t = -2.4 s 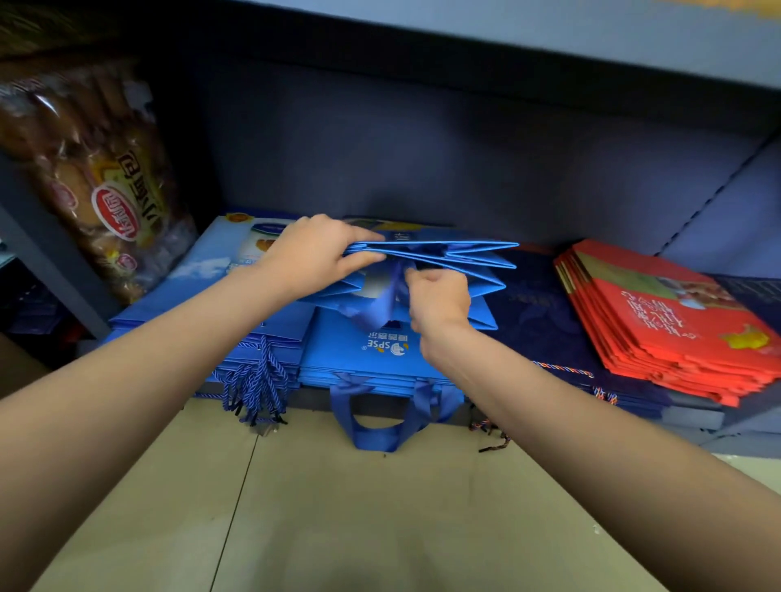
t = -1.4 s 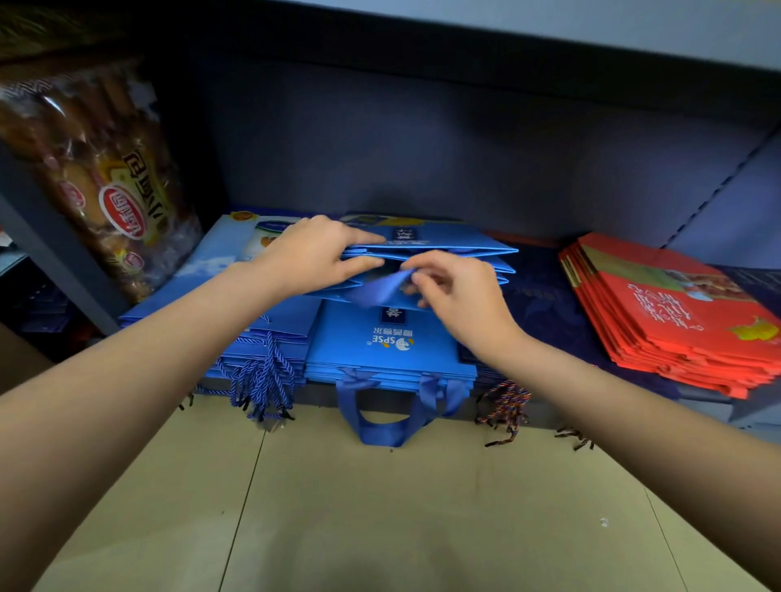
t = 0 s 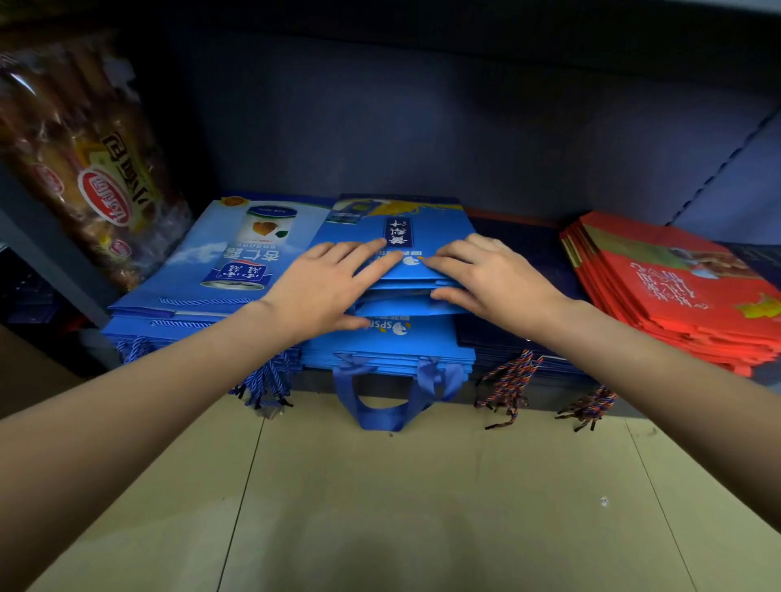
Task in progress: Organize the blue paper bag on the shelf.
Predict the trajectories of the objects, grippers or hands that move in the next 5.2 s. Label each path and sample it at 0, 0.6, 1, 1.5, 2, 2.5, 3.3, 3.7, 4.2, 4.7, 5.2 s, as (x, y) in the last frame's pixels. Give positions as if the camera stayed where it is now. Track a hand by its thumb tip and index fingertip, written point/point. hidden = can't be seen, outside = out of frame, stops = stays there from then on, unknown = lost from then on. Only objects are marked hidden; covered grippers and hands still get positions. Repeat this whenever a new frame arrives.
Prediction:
stack of blue paper bags: (398, 242) (395, 268) (398, 259) (418, 233) (411, 231) (404, 230) stops
left hand: (365, 325)/(381, 256) (366, 353)/(395, 287) (354, 314)/(376, 273) (371, 233)/(383, 198) (357, 241)/(400, 212) (338, 242)/(392, 237) (367, 306)/(407, 246) (388, 316)/(409, 260) (387, 305)/(405, 250) (369, 279)/(393, 260) (385, 281)/(411, 250)
right hand: (431, 290)/(433, 260) (446, 342)/(448, 336) (453, 326)/(450, 302) (470, 303)/(472, 320) (428, 319)/(429, 316) (492, 225)/(477, 189) (447, 306)/(453, 293) (440, 260)/(447, 297) (417, 313)/(410, 264) (444, 297)/(418, 281) (440, 315)/(448, 311)

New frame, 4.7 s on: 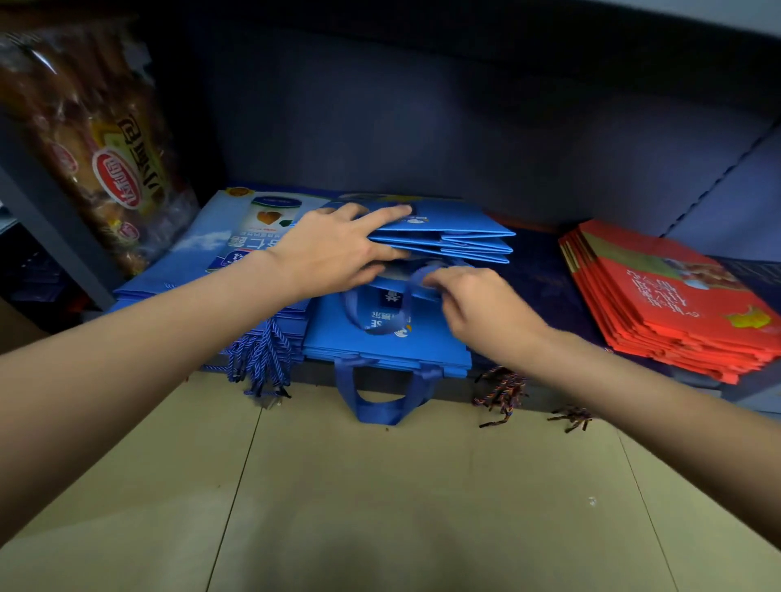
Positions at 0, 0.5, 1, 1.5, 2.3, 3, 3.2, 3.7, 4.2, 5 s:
stack of blue paper bags: (415, 228) (413, 226) (412, 229) (417, 226) (416, 226) (410, 223) (410, 219) (406, 214) (411, 198) (416, 210)
left hand: (376, 272)/(400, 255) (393, 274)/(419, 245) (396, 273)/(409, 249) (382, 278)/(417, 239) (381, 284)/(414, 252) (356, 285)/(369, 248) (340, 260)/(360, 242) (351, 249)/(376, 229) (361, 256)/(369, 248) (358, 262)/(386, 190)
right hand: (448, 292)/(423, 276) (443, 311)/(452, 307) (460, 275)/(455, 259) (400, 300)/(405, 265) (439, 331)/(430, 310) (426, 303)/(409, 257) (454, 294)/(426, 264) (450, 274)/(419, 246) (444, 246)/(434, 250) (457, 258)/(440, 252)

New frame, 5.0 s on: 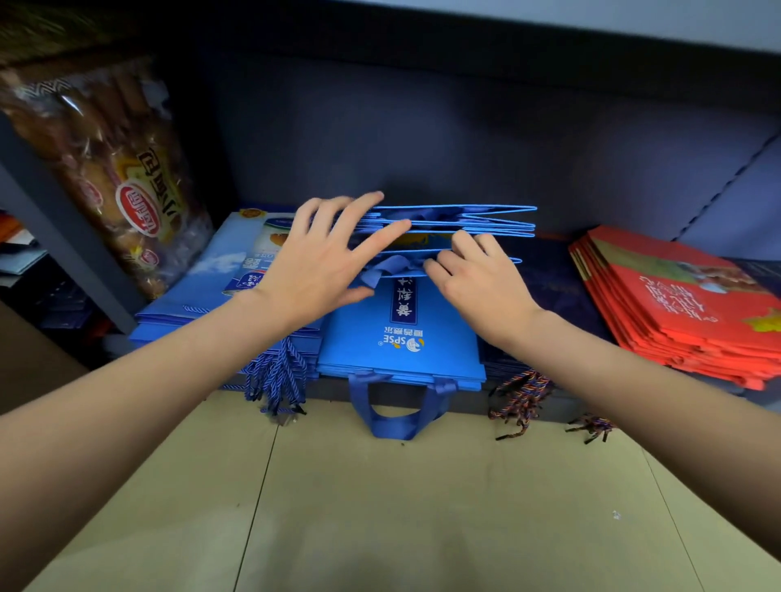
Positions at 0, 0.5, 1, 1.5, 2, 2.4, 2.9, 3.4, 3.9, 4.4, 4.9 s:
stack of blue paper bags: (425, 227) (428, 220) (417, 238) (411, 238) (409, 279) (409, 281) (412, 265) (424, 256) (423, 257) (417, 267) (414, 266)
left hand: (369, 280)/(395, 210) (373, 245)/(384, 239) (370, 258)/(361, 263) (388, 265)/(406, 204) (363, 371)/(393, 320) (369, 355)/(405, 301) (356, 298)/(377, 258) (376, 272)/(377, 234) (376, 296)/(365, 253) (373, 309)/(365, 272) (377, 296)/(363, 265)
right hand: (467, 273)/(450, 267) (471, 266)/(455, 263) (477, 252)/(442, 226) (488, 244)/(445, 206) (449, 374)/(431, 317) (452, 381)/(426, 304) (460, 312)/(457, 257) (465, 295)/(461, 311) (444, 334)/(459, 331) (434, 367)/(400, 339) (443, 340)/(412, 313)

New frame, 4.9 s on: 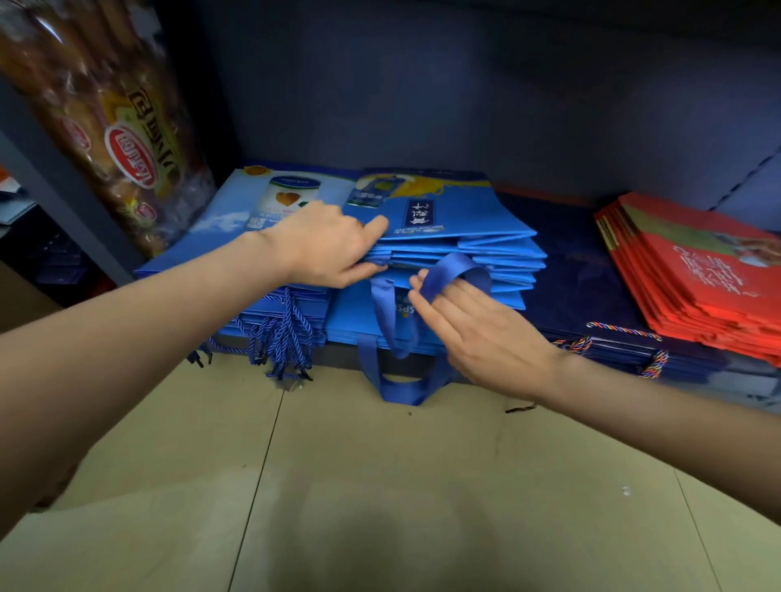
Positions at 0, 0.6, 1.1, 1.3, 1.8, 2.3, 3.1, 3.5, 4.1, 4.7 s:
stack of blue paper bags: (430, 226) (430, 226) (428, 219) (431, 219) (431, 221) (427, 231) (420, 250) (421, 246) (428, 230) (446, 218)
left hand: (389, 258)/(374, 224) (385, 263)/(369, 233) (387, 248)/(373, 214) (387, 249)/(373, 215) (386, 259)/(362, 227) (374, 294)/(393, 246) (362, 358)/(405, 289) (368, 332)/(401, 262) (393, 267)/(411, 221) (395, 217)/(398, 176)
right hand: (459, 306)/(425, 277) (407, 300)/(406, 271) (473, 340)/(429, 292) (447, 337)/(412, 297) (412, 315)/(412, 261) (487, 379)/(459, 328) (470, 366)/(459, 286) (481, 333)/(464, 274) (491, 291)/(472, 242) (461, 321)/(434, 307)

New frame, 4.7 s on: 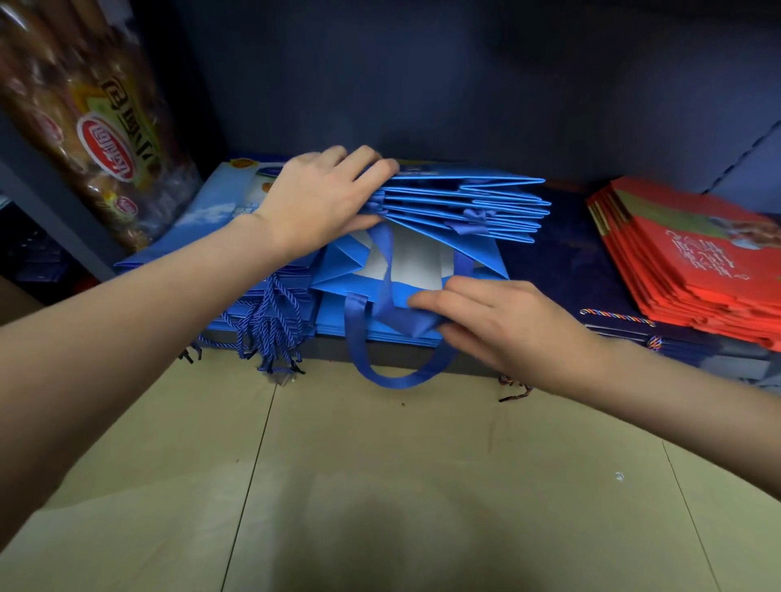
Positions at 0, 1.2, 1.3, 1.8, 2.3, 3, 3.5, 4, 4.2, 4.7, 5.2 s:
stack of blue paper bags: (430, 205) (432, 204) (429, 205) (426, 203) (427, 210) (423, 209) (425, 209) (423, 207) (415, 214) (420, 205) (426, 188)
left hand: (380, 206)/(381, 163) (382, 200)/(385, 153) (379, 212)/(385, 164) (376, 227)/(389, 174) (377, 239)/(386, 184) (360, 237)/(359, 244) (377, 237)/(371, 245) (354, 243)/(370, 249) (348, 260)/(369, 269) (346, 239)/(384, 247) (356, 225)/(384, 232)
right hand: (446, 310)/(418, 296) (476, 376)/(460, 353) (439, 366)/(440, 358) (414, 317)/(390, 258) (387, 286)/(385, 252) (488, 330)/(448, 290) (427, 289)/(383, 264) (459, 297)/(422, 273) (476, 296)/(451, 273) (447, 291)/(440, 276) (461, 226)/(443, 219)

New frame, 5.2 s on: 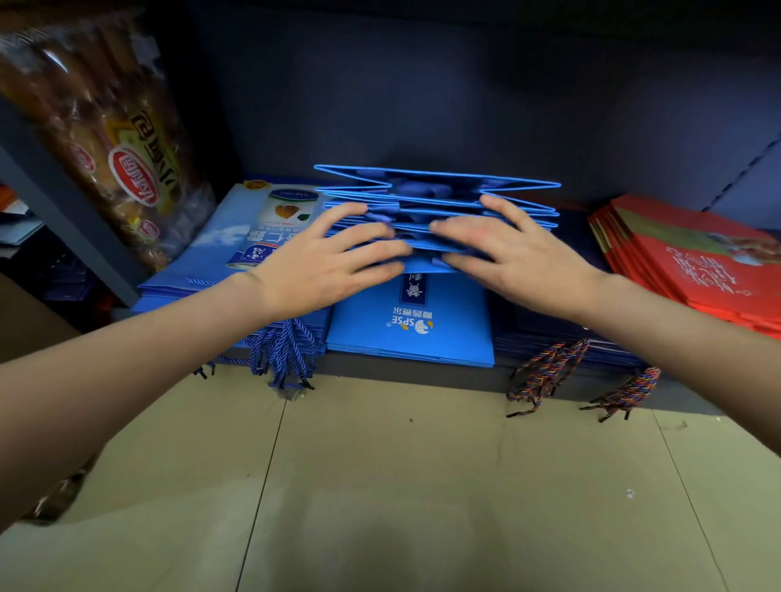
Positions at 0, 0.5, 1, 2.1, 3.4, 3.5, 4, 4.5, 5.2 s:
stack of blue paper bags: (433, 211) (438, 194) (442, 173) (445, 146) (443, 155) (443, 152) (440, 173) (434, 197) (417, 252)
left hand: (367, 247)/(393, 252) (355, 222)/(382, 218) (358, 241)/(406, 230) (350, 210)/(388, 182) (378, 194)/(392, 194) (379, 195)/(394, 200) (344, 230)/(399, 210) (372, 238)/(385, 161) (388, 342)/(402, 266)
right hand: (466, 246)/(449, 240) (504, 219)/(505, 218) (529, 206)/(494, 193) (539, 190)/(506, 171) (511, 197)/(468, 182) (507, 196)/(477, 192) (509, 200)/(485, 146) (483, 210)/(491, 166) (446, 347)/(439, 273)

